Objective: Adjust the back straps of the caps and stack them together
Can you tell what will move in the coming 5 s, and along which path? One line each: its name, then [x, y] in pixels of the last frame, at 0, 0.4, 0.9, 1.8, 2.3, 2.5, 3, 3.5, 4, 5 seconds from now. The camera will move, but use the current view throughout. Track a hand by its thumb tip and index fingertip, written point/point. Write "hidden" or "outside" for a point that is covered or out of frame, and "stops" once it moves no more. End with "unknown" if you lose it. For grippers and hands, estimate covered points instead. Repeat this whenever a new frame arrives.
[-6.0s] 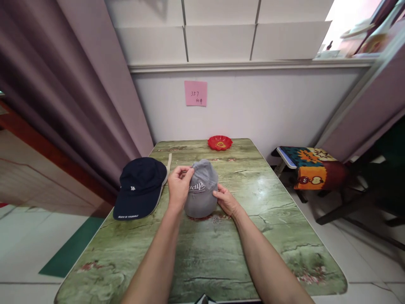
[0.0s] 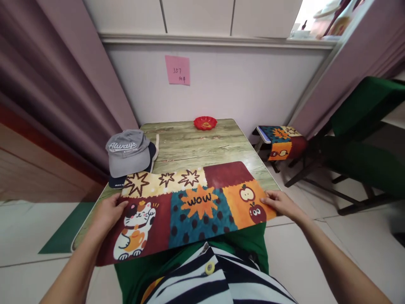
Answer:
gray baseball cap: [128, 151] [128, 151] [128, 151] [128, 151] [128, 151] [129, 153] [117, 106] [199, 140] [193, 138] [192, 146]
colorful cartoon WOW mat: [198, 205] [210, 194] [206, 197] stops
left hand: [131, 200]/[131, 197] [151, 185]/[147, 178] [142, 192]/[134, 186] [187, 188]/[183, 173] [141, 141]/[136, 137] [122, 136]/[118, 139] [105, 89]/[98, 93] [188, 125]/[189, 127] [171, 130]/[175, 134] [188, 125]/[183, 129]
right hand: [262, 198]/[267, 203] [270, 195]/[277, 198] [266, 196]/[275, 198] [204, 149]/[202, 151] [203, 146]/[197, 146] [205, 145]/[198, 146] [205, 144]/[199, 143] [210, 128]/[200, 130] [202, 137]/[200, 132] [209, 120]/[202, 123]

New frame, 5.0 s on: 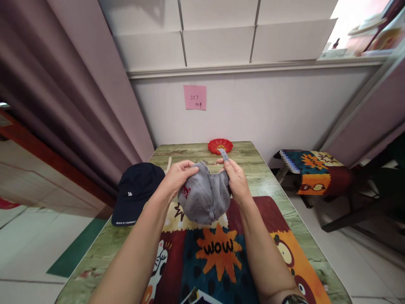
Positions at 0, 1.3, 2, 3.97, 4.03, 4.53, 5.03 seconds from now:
gray baseball cap: [204, 194] [200, 177] [203, 188] [202, 194] stops
navy cap nested on a beige cap: [137, 192] [137, 192] [137, 192] [138, 191] [138, 192] [149, 172] [146, 178]
left hand: [202, 167]/[195, 169] [192, 164]/[192, 168] [196, 177]/[193, 177] [124, 218]/[118, 223] [129, 217]/[127, 218] [143, 182]/[141, 180] [154, 206]/[149, 199]
right hand: [227, 161]/[219, 161] [213, 160]/[214, 164] [205, 168]/[205, 170] [210, 187]/[214, 190] stops

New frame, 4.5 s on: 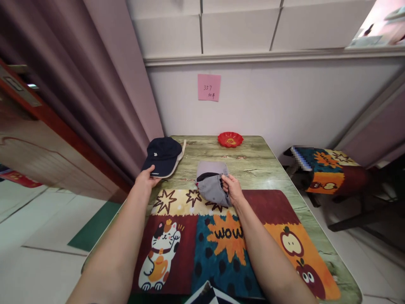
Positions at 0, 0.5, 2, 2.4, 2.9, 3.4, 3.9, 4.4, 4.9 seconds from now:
gray baseball cap: [213, 182] [213, 181] [218, 170] stops
left hand: [156, 167]/[155, 165] [168, 189]/[163, 183] [217, 157]/[217, 153] [218, 155]/[216, 151] [219, 155]/[216, 150] [219, 156]/[217, 151] [218, 156]/[217, 151] [218, 157]/[217, 153] [219, 158]/[219, 155]
right hand: [222, 176]/[225, 179] [222, 175]/[226, 178] [223, 151]/[222, 159] [226, 149]/[225, 155] [223, 150]/[223, 158] stops

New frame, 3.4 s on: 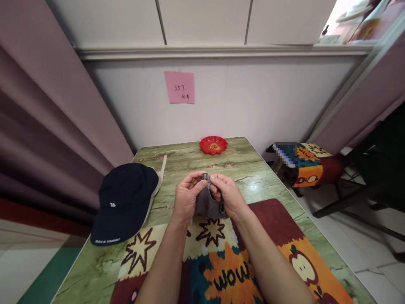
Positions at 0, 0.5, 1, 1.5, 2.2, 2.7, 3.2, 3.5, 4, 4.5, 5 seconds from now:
gray baseball cap: [208, 200] [208, 200] [207, 201] [208, 201] [207, 202] [205, 193] [206, 193] [206, 193] [205, 193] [196, 194] [201, 189]
left hand: [207, 182]/[204, 175] [206, 181]/[204, 174] [206, 183]/[205, 176] [208, 184]/[207, 178] [203, 179]/[201, 188] [192, 176]/[191, 183] [204, 180]/[203, 188] [205, 180]/[202, 187] [199, 178]/[194, 186] [179, 175]/[177, 182] [193, 177]/[193, 183]
right hand: [210, 176]/[212, 186] [210, 176]/[213, 186] [209, 177]/[212, 186] [210, 176]/[211, 185] [208, 180]/[208, 188] [217, 180]/[212, 173] [205, 186]/[202, 179] [204, 185]/[205, 180] [204, 186]/[204, 176] [208, 215]/[207, 190] [206, 191]/[212, 171]

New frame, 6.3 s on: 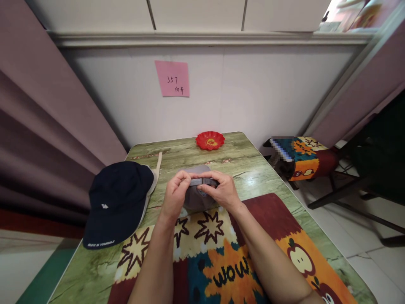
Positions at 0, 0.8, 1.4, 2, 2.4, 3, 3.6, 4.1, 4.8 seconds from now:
left hand: [192, 178]/[191, 185] [198, 180]/[193, 186] [196, 184]/[192, 188] [200, 183]/[191, 184] [199, 184]/[190, 189] [194, 181]/[186, 187] [192, 179]/[185, 184] [200, 181]/[193, 183] [200, 184]/[199, 181]
right hand: [199, 186]/[197, 177] [201, 189]/[199, 174] [215, 187]/[209, 178] [198, 189]/[197, 182] [198, 190]/[196, 182] [202, 191]/[200, 174] [206, 188]/[210, 181] [201, 182]/[197, 180] [205, 180]/[204, 182]

